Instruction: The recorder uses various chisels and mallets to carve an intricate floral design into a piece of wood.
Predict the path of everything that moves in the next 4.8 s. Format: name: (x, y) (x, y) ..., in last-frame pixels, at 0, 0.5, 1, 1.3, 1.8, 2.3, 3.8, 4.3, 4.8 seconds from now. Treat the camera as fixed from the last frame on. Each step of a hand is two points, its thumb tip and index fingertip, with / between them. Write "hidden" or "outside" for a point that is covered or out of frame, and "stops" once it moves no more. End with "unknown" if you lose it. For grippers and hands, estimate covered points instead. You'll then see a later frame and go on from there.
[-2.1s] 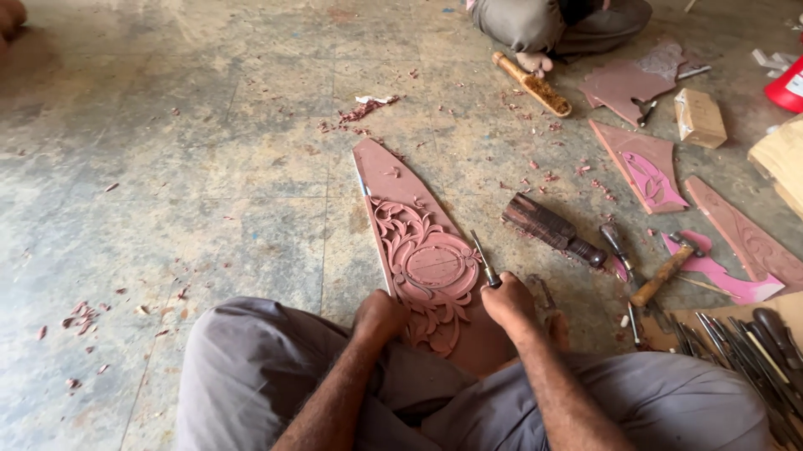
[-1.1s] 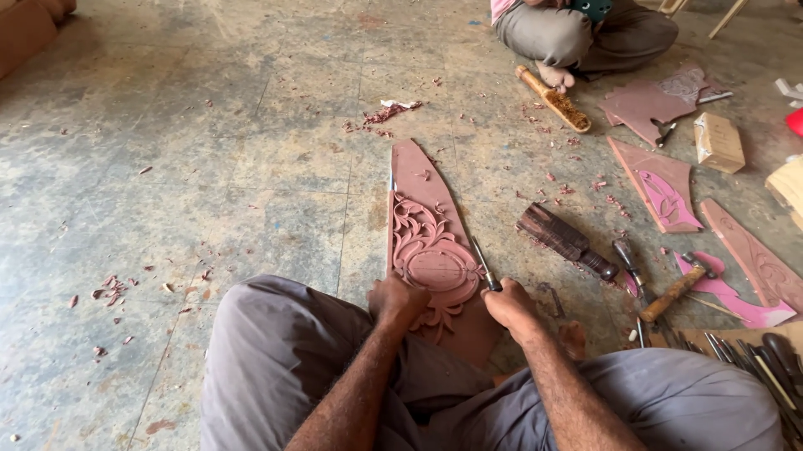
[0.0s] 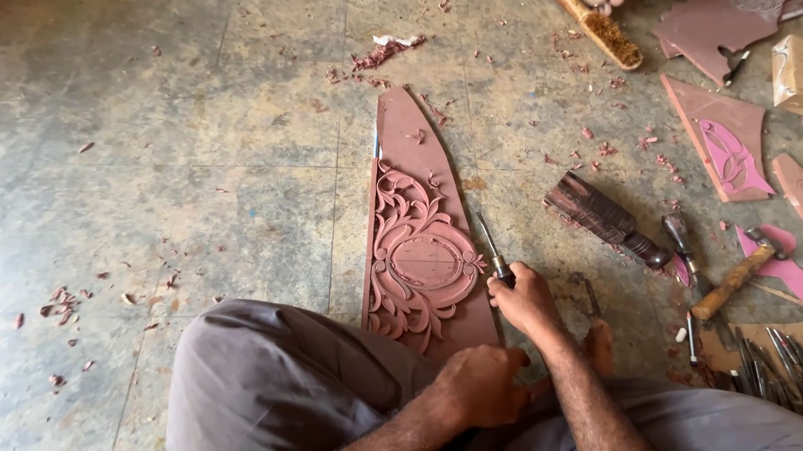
carved pink wooden panel: (423, 241) (423, 241) (423, 241) (423, 241) (423, 241) (423, 241) (399, 215) (388, 205) (401, 199)
thin dark-handled chisel: (496, 256) (493, 255) (660, 236) outside outside outside hidden hidden hidden
gouge with bulbous dark handle: hidden hidden hidden hidden hidden hidden hidden (738, 362) (398, 314)
left hand: (526, 397)/(516, 370) (515, 388)/(505, 363) (505, 370)/(502, 366) (491, 376)/(491, 361) (490, 371)/(484, 358) (493, 373)/(491, 364) (460, 308)/(450, 291) (459, 304)/(450, 294) (407, 268)/(428, 273)
right hand: (492, 282)/(502, 286) (488, 281)/(496, 283) (631, 252)/(634, 243) outside outside outside unknown

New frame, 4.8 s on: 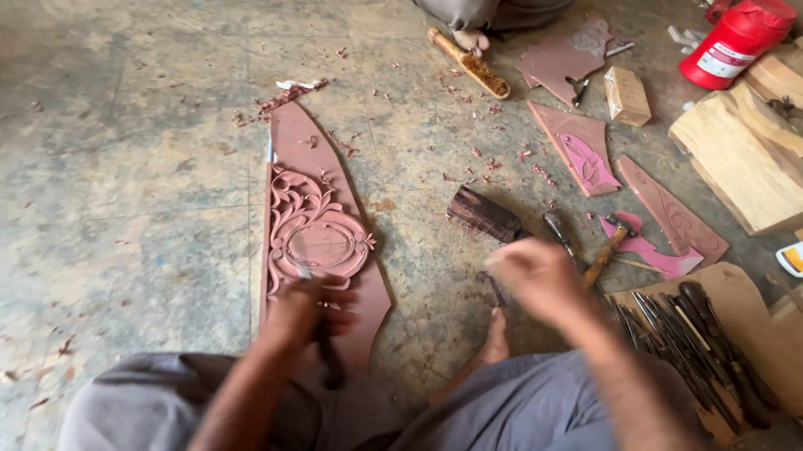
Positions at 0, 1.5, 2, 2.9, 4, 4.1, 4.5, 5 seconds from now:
gouge with bulbous dark handle: (319, 326) hidden (252, 304) (261, 278) (141, 273) (142, 273) (153, 279) (203, 287)
wooden hand brush: (470, 64) (470, 64) (473, 84) (473, 234) (293, 274) (307, 234) (274, 210) (504, 187)
right hand: (494, 264)/(493, 261) (496, 129)/(511, 119) (493, 122)/(500, 99) (463, 249)/(446, 245) (347, 288)/(340, 274) (345, 263)/(351, 261) (311, 245)/(312, 234) (513, 221)/(528, 209)

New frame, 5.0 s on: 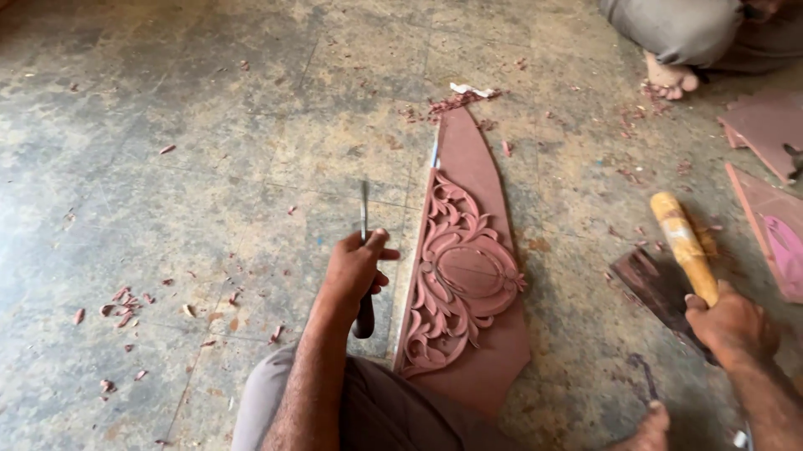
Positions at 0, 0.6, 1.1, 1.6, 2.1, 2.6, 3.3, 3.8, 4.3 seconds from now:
carved pink wooden panel: (467, 256) (467, 256) (460, 244) (456, 241) (450, 244) (467, 260) (478, 276) (472, 276) (472, 276)
gouge with bulbous dark handle: (364, 259) (462, 299) (509, 285) (510, 285) (512, 280) (538, 277) (539, 285) (517, 225) (505, 200)
left hand: (380, 233)/(385, 241) (467, 276)/(489, 291) (429, 280)/(413, 268) (403, 295)/(387, 296) (406, 308)/(394, 309) (459, 338)/(412, 295) (460, 357)/(440, 304) (467, 233)/(471, 237) (487, 228)/(496, 225)
right hand: (689, 299)/(713, 291) (482, 345)/(469, 336) (506, 318)/(511, 322) (506, 316)/(516, 320) (509, 314)/(516, 318) (539, 309)/(547, 308) (541, 308)/(547, 306) (527, 225)/(527, 208) (511, 188)/(501, 192)

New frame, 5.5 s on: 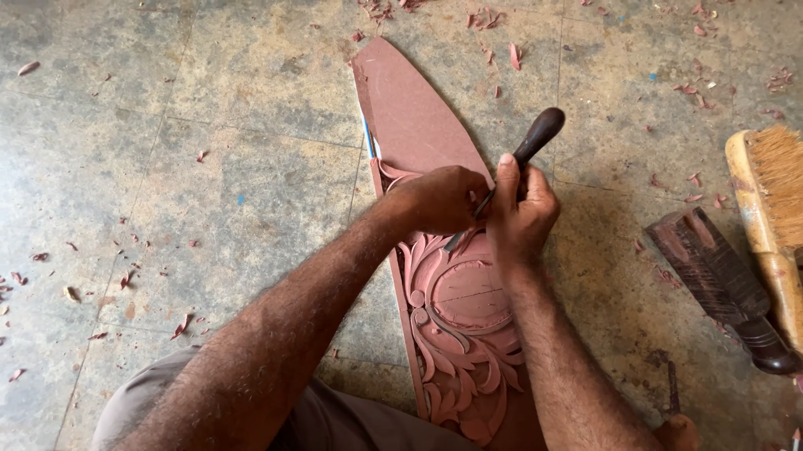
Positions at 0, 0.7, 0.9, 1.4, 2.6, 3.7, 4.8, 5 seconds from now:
gouge with bulbous dark handle: (502, 179) (505, 180) (502, 181) (501, 180) (503, 178) (494, 189) (501, 201) (500, 195)
left hand: (472, 219)/(485, 208) (470, 213)/(480, 209) (472, 213)/(478, 208) (467, 216)/(479, 206) (472, 209)/(482, 209) (461, 214)/(471, 217) (468, 221)/(471, 227) (474, 215)/(475, 224)
right hand: (508, 161)/(501, 173) (515, 158)/(509, 168) (511, 159)/(505, 169) (506, 157)/(501, 172) (510, 154)/(507, 168) (499, 165)/(498, 186) (513, 175)/(510, 198) (512, 168)/(506, 189)

